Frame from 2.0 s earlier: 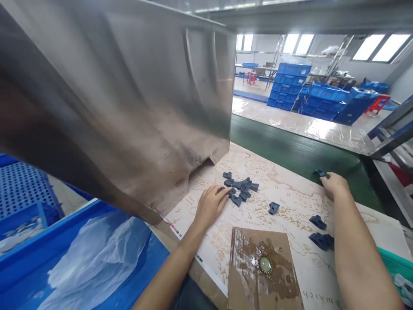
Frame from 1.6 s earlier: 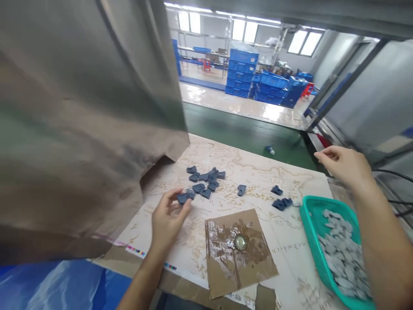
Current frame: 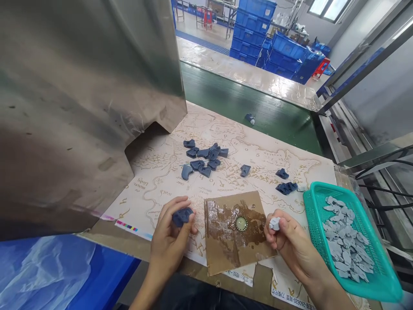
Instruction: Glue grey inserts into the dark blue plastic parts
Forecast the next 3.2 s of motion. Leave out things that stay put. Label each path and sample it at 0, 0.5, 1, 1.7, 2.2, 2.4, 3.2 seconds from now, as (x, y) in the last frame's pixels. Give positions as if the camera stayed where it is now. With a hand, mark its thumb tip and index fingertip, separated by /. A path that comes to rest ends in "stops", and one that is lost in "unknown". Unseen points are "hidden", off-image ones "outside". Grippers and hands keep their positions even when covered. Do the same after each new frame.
dark blue plastic part: (182, 217) (189, 217) (188, 226) (183, 235) (225, 238) (231, 246) (251, 257)
light grey plastic insert: (275, 223) (246, 223) (248, 218) (283, 204) (289, 207) (285, 211) (266, 249)
left hand: (191, 213)/(188, 203) (196, 221)/(194, 208) (197, 227)/(191, 216) (162, 242)/(175, 230) (209, 238)/(203, 238) (219, 249)/(211, 229) (237, 255)/(236, 253)
right hand: (277, 215)/(273, 230) (245, 221)/(249, 228) (247, 216)/(252, 224) (287, 199)/(285, 207) (290, 202)/(288, 211) (288, 205)/(284, 213) (253, 245)/(256, 257)

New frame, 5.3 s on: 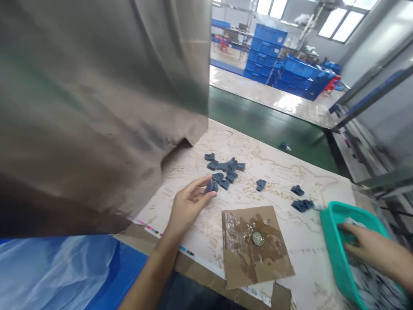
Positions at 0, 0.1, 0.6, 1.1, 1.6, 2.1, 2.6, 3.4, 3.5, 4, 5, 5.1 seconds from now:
dark blue plastic part: (211, 187) (211, 191) (209, 191) (211, 195) (212, 196) (215, 196) (220, 202) (232, 214) (231, 213) (240, 226) (236, 227) (235, 226)
light grey plastic insert: hidden hidden (368, 245) (319, 241) (306, 243) (292, 245) (277, 247) (261, 226) (265, 223) (259, 218) (241, 220) (241, 219)
left hand: (216, 192)/(211, 178) (217, 194)/(211, 180) (216, 193)/(215, 182) (217, 195)/(219, 185) (217, 195)/(222, 187) (221, 199)/(217, 192) (223, 204)/(228, 200) (232, 216)/(240, 212) (233, 217)/(241, 216) (244, 233)/(250, 229) (243, 234)/(248, 230) (242, 232)/(247, 229)
right hand: (341, 225)/(343, 221) (337, 244)/(334, 240) (363, 235)/(360, 233) (314, 235)/(313, 226) (302, 240)/(292, 238) (312, 255)/(294, 247) (279, 248)/(269, 244) (265, 227)/(265, 234) (271, 226)/(268, 229) (263, 233)/(258, 229) (254, 234)/(257, 246) (254, 232)/(259, 246)

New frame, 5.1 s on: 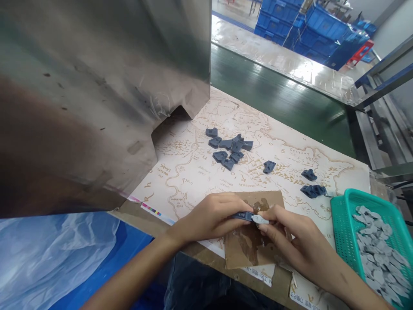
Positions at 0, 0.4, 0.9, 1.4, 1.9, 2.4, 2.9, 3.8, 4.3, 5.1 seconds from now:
dark blue plastic part: (243, 216) (245, 217) (251, 219) (349, 112) (258, 98) stops
light grey plastic insert: hidden (259, 211) (297, 222) (278, 150) (264, 102) stops
dark blue plastic part: hidden hidden hidden (229, 161) (229, 161) (225, 163) (216, 155) (226, 233) (234, 237) (259, 258)
light grey plastic insert: hidden hidden hidden hidden hidden hidden (382, 235) (274, 229) (284, 228) (310, 271)
left hand: (250, 221)/(255, 218) (248, 218)/(252, 217) (255, 222)/(264, 217) (218, 173)/(219, 165) (225, 173)/(225, 162) (228, 171)/(233, 164) (219, 159)/(221, 147) (234, 234)/(232, 220) (239, 240)/(236, 219) (266, 264)/(257, 249)
right hand: (264, 222)/(269, 237) (261, 221)/(273, 235) (259, 224)/(264, 231) (298, 128)/(300, 130) (369, 139)/(362, 143) (372, 237)/(362, 230) (365, 235)/(355, 224) (270, 229)/(265, 224) (281, 227)/(275, 214) (290, 268)/(293, 266)

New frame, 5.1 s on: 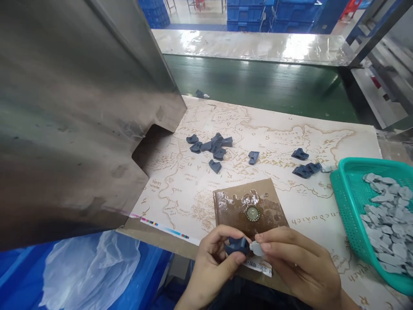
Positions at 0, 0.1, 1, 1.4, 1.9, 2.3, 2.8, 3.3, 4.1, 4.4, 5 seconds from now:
dark blue plastic part: (237, 246) (240, 248) (248, 256) (263, 202) (281, 138) (277, 93) (271, 97) stops
light grey plastic insert: (257, 248) (264, 242) (259, 248) (262, 255) (295, 140) (286, 123) (276, 102) stops
dark blue plastic part: (215, 165) (215, 165) (215, 165) (215, 165) (215, 165) (214, 161) (208, 156) (210, 161) (215, 170) (218, 181) (214, 191)
light grey plastic insert: hidden hidden hidden hidden hidden hidden (398, 180) outside (281, 243) (250, 231) (240, 224)
left hand: (244, 251)/(240, 238) (249, 252)/(243, 244) (249, 257)/(250, 256) (253, 264)/(258, 260) (222, 159)/(216, 147) (215, 167)/(218, 158) (217, 162)/(219, 150) unknown
right hand: (267, 251)/(256, 247) (268, 246)/(259, 241) (264, 262)/(253, 258) (263, 268)/(254, 267) (293, 135)/(293, 135) (289, 92)/(291, 96) (385, 178)/(388, 185) (360, 185)/(363, 185) (284, 224)/(280, 212) (263, 224)/(256, 220) (273, 211)/(261, 205)

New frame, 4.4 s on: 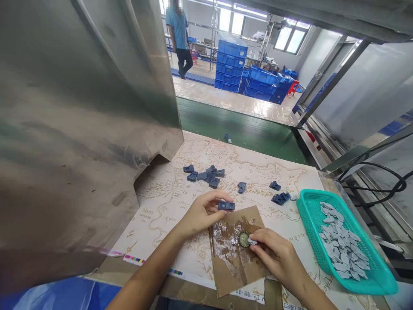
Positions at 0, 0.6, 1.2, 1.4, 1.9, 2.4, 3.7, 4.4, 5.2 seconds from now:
dark blue plastic part: (226, 206) (228, 212) (221, 221) (221, 221) (219, 211) (252, 137) (231, 138) stops
light grey plastic insert: (252, 241) (259, 225) (236, 224) (234, 224) (230, 215) (257, 137) (236, 140) stops
dark blue plastic part: hidden hidden hidden hidden hidden hidden (210, 184) (226, 205) (229, 206)
light grey plastic insert: hidden hidden hidden hidden hidden hidden hidden (262, 229) (245, 231)
left hand: (229, 212)/(231, 203) (234, 220)/(236, 213) (232, 230)/(235, 226) (234, 231)/(235, 228) (234, 217)/(234, 220) (207, 179)/(210, 171) (209, 181)/(215, 177) (234, 212)/(238, 204) (233, 214)/(240, 203)
right hand: (253, 243)/(247, 242) (263, 228)/(254, 224) (248, 227)/(237, 226) (248, 229)/(233, 228) (242, 220)/(232, 222) (254, 146)/(255, 146) (327, 230)/(321, 234) (260, 233)/(254, 226) (253, 235)/(242, 237)

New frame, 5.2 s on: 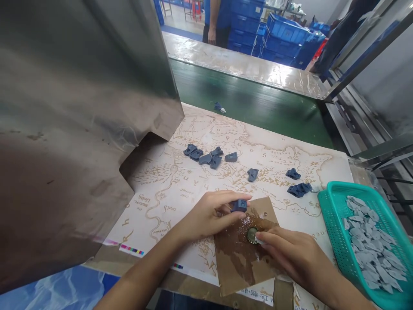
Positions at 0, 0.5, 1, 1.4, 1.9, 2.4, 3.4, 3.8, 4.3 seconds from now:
dark blue plastic part: (239, 205) (239, 205) (240, 210) (244, 213) (245, 214) (245, 222) (276, 116) (274, 123) (274, 123)
light grey plastic insert: (259, 236) (263, 240) (271, 228) (262, 229) (259, 228) (260, 232) (279, 120) (276, 127) (276, 127)
left hand: (243, 213)/(253, 199) (242, 210)/(251, 199) (243, 212)/(251, 207) (246, 218)/(253, 213) (245, 216)/(253, 213) (249, 220)/(253, 221) (215, 170)/(217, 157) (211, 168)/(215, 162) (207, 166)/(210, 166)
right hand: (268, 240)/(254, 239) (264, 240)/(257, 242) (266, 233)/(271, 238) (261, 236)/(270, 243) (257, 235)/(261, 242) (260, 237)/(262, 245) (277, 126)/(276, 126) (334, 133)/(332, 136) (329, 207)/(327, 207)

